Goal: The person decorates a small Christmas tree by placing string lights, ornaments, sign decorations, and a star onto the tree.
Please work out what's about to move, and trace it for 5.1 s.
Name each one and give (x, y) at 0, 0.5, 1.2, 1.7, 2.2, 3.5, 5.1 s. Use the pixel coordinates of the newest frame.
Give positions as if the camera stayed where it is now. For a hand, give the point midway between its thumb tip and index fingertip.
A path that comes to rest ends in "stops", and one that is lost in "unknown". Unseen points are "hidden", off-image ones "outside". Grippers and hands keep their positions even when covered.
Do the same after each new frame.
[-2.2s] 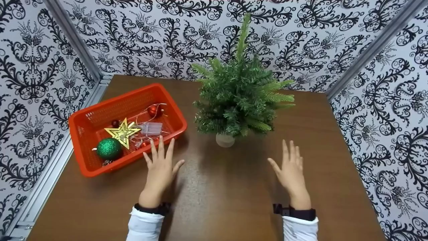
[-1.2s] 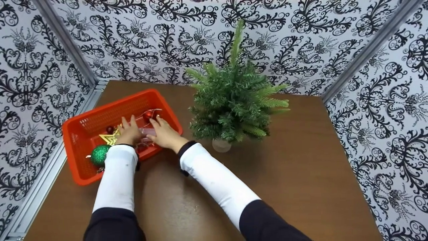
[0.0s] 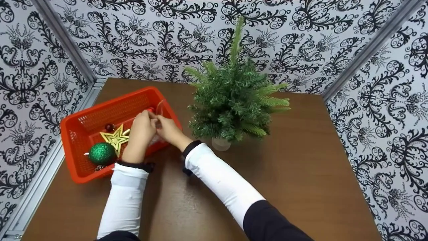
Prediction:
string lights with clear battery box: (155, 127) (159, 130) (155, 116) (175, 131) (224, 182) (227, 188) (221, 180)
left hand: (155, 120) (150, 114) (156, 125) (169, 128) (213, 182) (221, 177) (202, 181)
right hand: (154, 125) (162, 120) (156, 106) (183, 129) (234, 180) (245, 180) (272, 173)

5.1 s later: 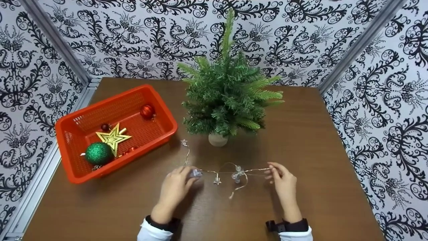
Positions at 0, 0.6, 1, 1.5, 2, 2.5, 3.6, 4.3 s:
string lights with clear battery box: (217, 175) (217, 181) (217, 179) (217, 185) (233, 176) (237, 165) (236, 166) (219, 153)
left hand: (199, 177) (203, 191) (204, 193) (202, 192) (180, 184) (168, 178) (184, 182) (184, 183)

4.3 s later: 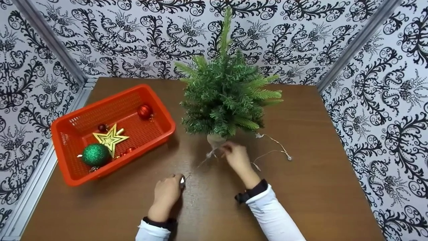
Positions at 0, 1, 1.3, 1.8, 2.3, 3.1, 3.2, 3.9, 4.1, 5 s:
string lights with clear battery box: (217, 153) (216, 156) (217, 153) (218, 154) (216, 157) (218, 158) (218, 158) (219, 160) (220, 158) (235, 158)
left hand: (182, 184) (211, 162) (213, 160) (213, 158) (212, 156) (217, 159) (217, 159) (220, 163) (221, 165) (197, 154)
right hand: (221, 150) (224, 154) (225, 155) (220, 157) (223, 157) (224, 158) (222, 159) (221, 161) (223, 159) (267, 142)

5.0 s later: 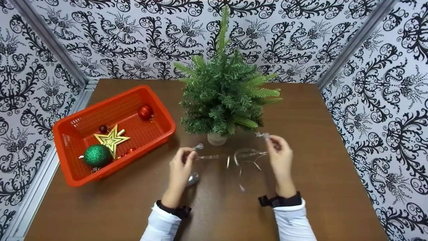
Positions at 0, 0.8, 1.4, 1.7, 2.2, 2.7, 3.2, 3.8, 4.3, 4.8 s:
string lights with clear battery box: (235, 157) (236, 164) (241, 168) (235, 166) (234, 168) (224, 157) (230, 141) (233, 128) stops
left hand: (197, 154) (204, 162) (213, 175) (198, 176) (186, 176) (159, 155) (152, 134) (163, 103) (178, 94) (186, 96)
right hand: (267, 141) (267, 155) (276, 162) (245, 168) (239, 181) (262, 164) (296, 143) (287, 136) (277, 137) (275, 136)

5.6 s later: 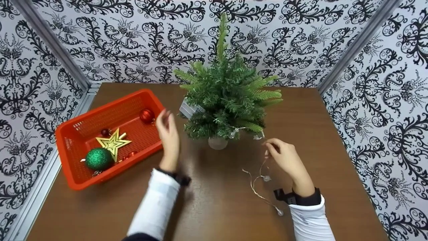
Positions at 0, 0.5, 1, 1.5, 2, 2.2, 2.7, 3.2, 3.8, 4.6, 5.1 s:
string lights with clear battery box: (238, 131) (239, 131) (256, 138) (256, 139) (252, 146) (250, 156) (236, 150) (230, 152) (218, 128) (193, 122) (193, 121)
left hand: (172, 117) (243, 177) (260, 185) (245, 177) (215, 168) (203, 173) (176, 158) (169, 149) (164, 130) (177, 46) outside
right hand: (266, 147) (267, 142) (269, 139) (277, 136) (284, 136) (288, 134) (290, 134) (296, 141) (294, 124) (293, 89) (290, 88)

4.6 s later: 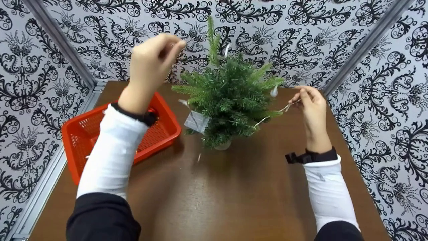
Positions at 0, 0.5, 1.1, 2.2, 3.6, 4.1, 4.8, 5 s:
string lights with clear battery box: (197, 122) (197, 121) (197, 122) (204, 123) (190, 89) (189, 90) (188, 92) (181, 97)
left hand: (183, 45) outside (198, 2) (182, 49) (157, 87) (159, 93) stops
right hand: (299, 90) (295, 90) (294, 71) (281, 79) (273, 125) (188, 144) (185, 123) (179, 127)

